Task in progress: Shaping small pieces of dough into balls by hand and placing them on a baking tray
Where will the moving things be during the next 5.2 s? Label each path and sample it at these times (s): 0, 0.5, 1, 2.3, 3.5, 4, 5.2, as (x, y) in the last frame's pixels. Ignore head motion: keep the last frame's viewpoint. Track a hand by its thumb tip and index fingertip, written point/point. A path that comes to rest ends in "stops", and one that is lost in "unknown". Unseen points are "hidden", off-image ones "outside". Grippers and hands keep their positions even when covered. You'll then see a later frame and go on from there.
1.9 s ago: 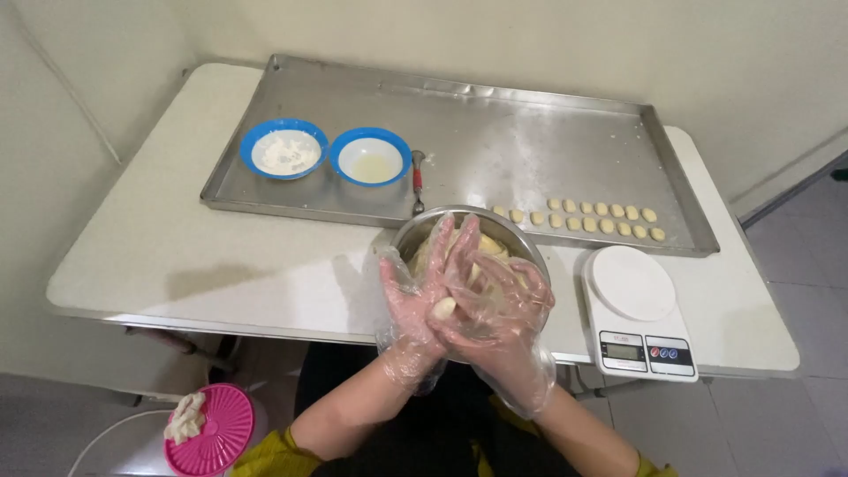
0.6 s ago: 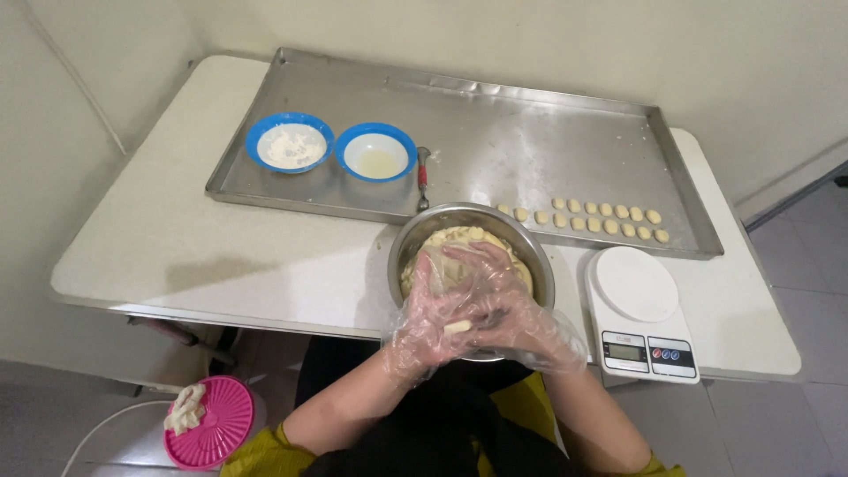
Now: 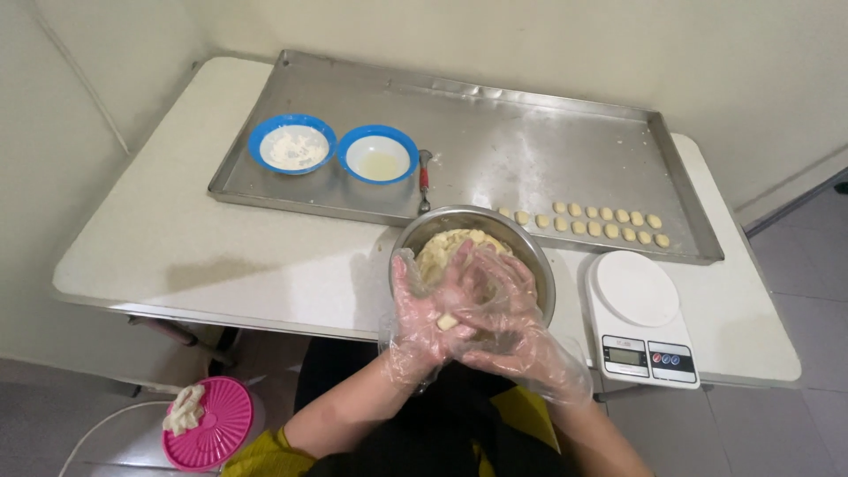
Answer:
left hand: (393, 263)/(469, 239) (395, 256)/(466, 234) (400, 253)/(471, 235) (393, 256)/(464, 230) (393, 257)/(459, 230) (392, 257)/(457, 227) (424, 251)/(469, 265)
right hand: (448, 366)/(443, 320) (443, 361)/(433, 321) (446, 367)/(438, 337) (458, 367)/(451, 300) (447, 375)/(431, 312) (435, 306)/(432, 297) (448, 353)/(441, 327)

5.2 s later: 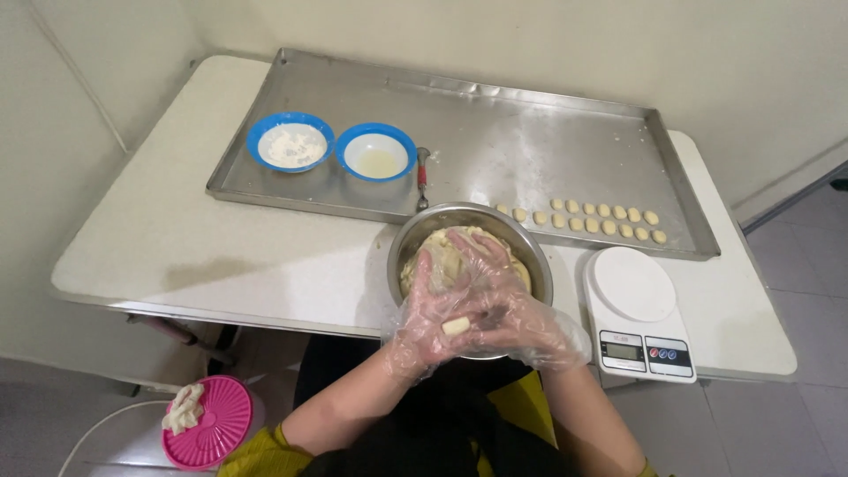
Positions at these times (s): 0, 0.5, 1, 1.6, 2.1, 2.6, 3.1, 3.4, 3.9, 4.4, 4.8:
small oval dough piece: (456, 326) (454, 326) (445, 313) (440, 320) (443, 310) (444, 316) (456, 330) (456, 331) (457, 330) (449, 322) (443, 318)
left hand: (423, 251)/(467, 265) (414, 243)/(469, 261) (387, 258)/(455, 229) (389, 258)/(451, 229) (385, 257)/(450, 227) (396, 249)/(465, 228) (428, 254)/(473, 270) (433, 248)/(471, 273) (433, 249)/(477, 263) (398, 254)/(465, 238) (388, 255)/(453, 225)
right hand: (447, 352)/(440, 326) (453, 350)/(449, 314) (459, 357)/(437, 272) (451, 373)/(436, 310) (449, 364)/(450, 283) (453, 353)/(439, 305) (449, 351)/(453, 321) (452, 353)/(448, 325) (448, 353)/(449, 331) (472, 345)/(467, 287) (454, 364)/(439, 301)

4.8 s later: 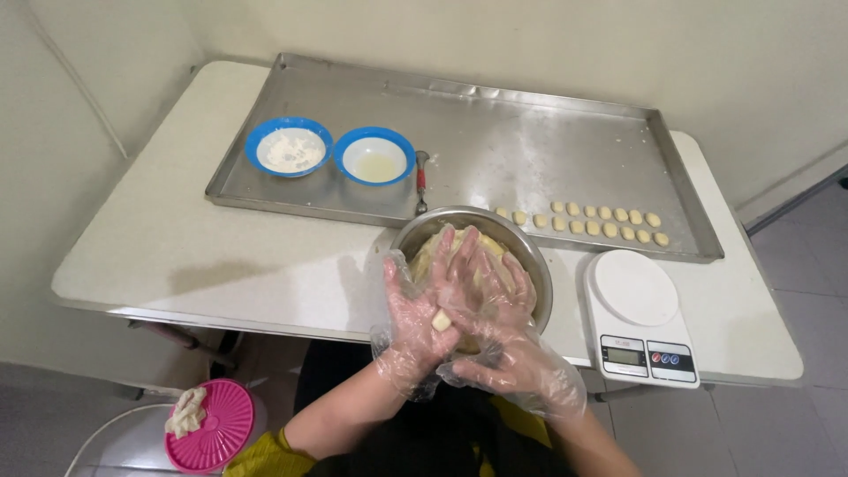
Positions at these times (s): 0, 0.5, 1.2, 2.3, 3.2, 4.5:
small oval dough piece: (441, 321) (439, 320) (449, 324) (452, 328) (452, 335) (456, 337)
left hand: (386, 257)/(451, 226) (388, 256)/(448, 224) (402, 262)/(467, 239) (408, 263)/(479, 250) (409, 260)/(490, 253) (423, 258)/(458, 285)
right hand: (451, 367)/(436, 303) (439, 371)/(429, 300) (458, 334)/(466, 307) (458, 361)/(470, 321) (443, 367)/(447, 328) (456, 362)/(452, 334)

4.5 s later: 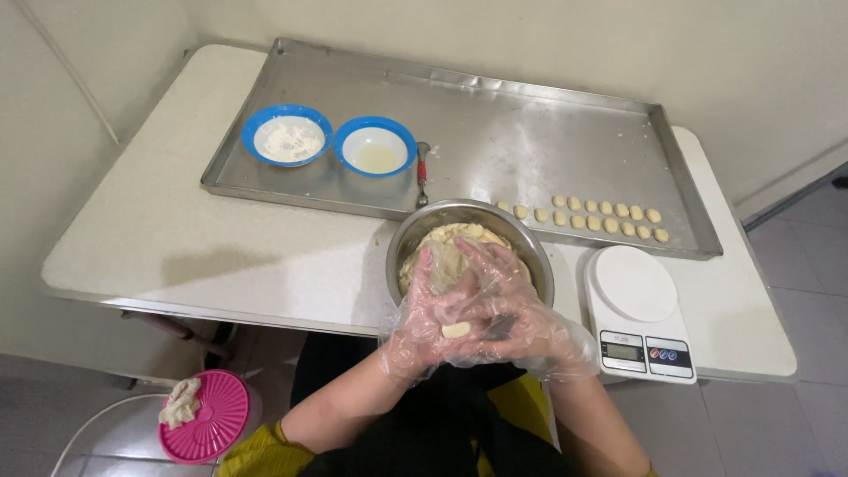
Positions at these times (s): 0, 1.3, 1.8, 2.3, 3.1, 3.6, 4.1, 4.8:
small oval dough piece: (456, 330) (440, 321) (453, 324) (453, 328) (437, 309) (433, 307) (433, 310) (438, 317)
left hand: (422, 250)/(458, 278) (404, 247)/(469, 231) (419, 251)/(482, 244) (425, 250)/(471, 260) (371, 260)/(427, 212) (369, 252)/(437, 212) (373, 249)/(442, 211) (378, 255)/(443, 213)
right hand: (456, 356)/(452, 328) (448, 372)/(436, 321) (455, 348)/(449, 319) (453, 348)/(453, 322) (444, 325)/(447, 277) (429, 342)/(432, 290) (432, 349)/(433, 292) (439, 328)/(440, 302)

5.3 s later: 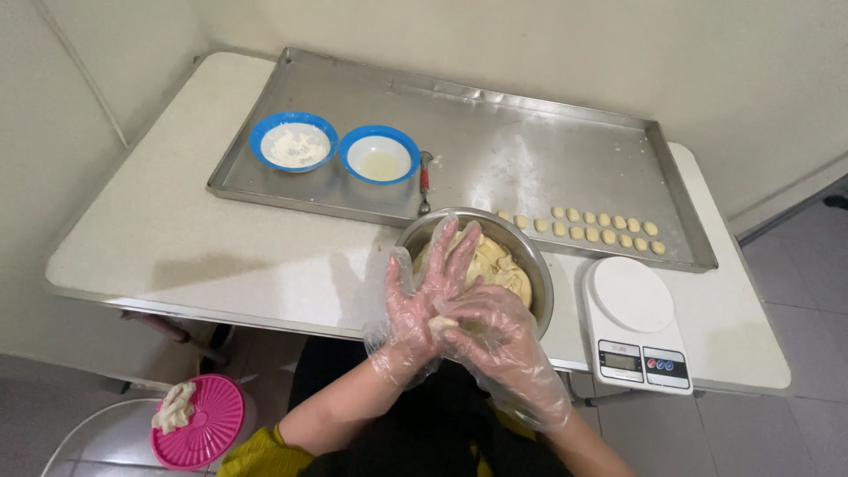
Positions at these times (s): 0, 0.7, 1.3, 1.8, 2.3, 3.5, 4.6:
small oval dough piece: (443, 325) (453, 318) (474, 294) (478, 285) (481, 285) (478, 284) hidden
left hand: (390, 256)/(451, 221) (399, 250)/(461, 224) (394, 242)/(452, 213) (395, 243)/(443, 214) (389, 241)/(439, 210) (389, 241)/(440, 209) (401, 227)/(441, 210)
right hand: (439, 334)/(438, 314) (452, 328)/(450, 309) (483, 291)/(476, 287) (485, 305)/(492, 275) (486, 290)/(492, 274) (489, 285)/(491, 264) (544, 200)/(541, 199)

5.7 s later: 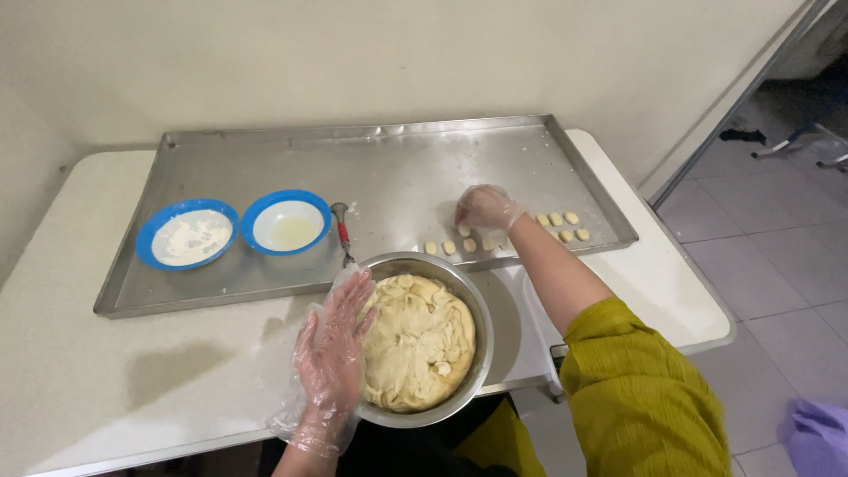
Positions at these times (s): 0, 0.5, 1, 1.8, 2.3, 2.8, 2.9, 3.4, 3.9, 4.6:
right hand: (467, 215)/(457, 227) (465, 205)/(460, 213) (460, 199)/(455, 209) (469, 208)/(463, 203) (469, 224)/(469, 217) (433, 331)/(421, 305) (423, 354)/(413, 326) (401, 364)/(407, 352) (404, 359)/(398, 347) (398, 346)/(385, 346)

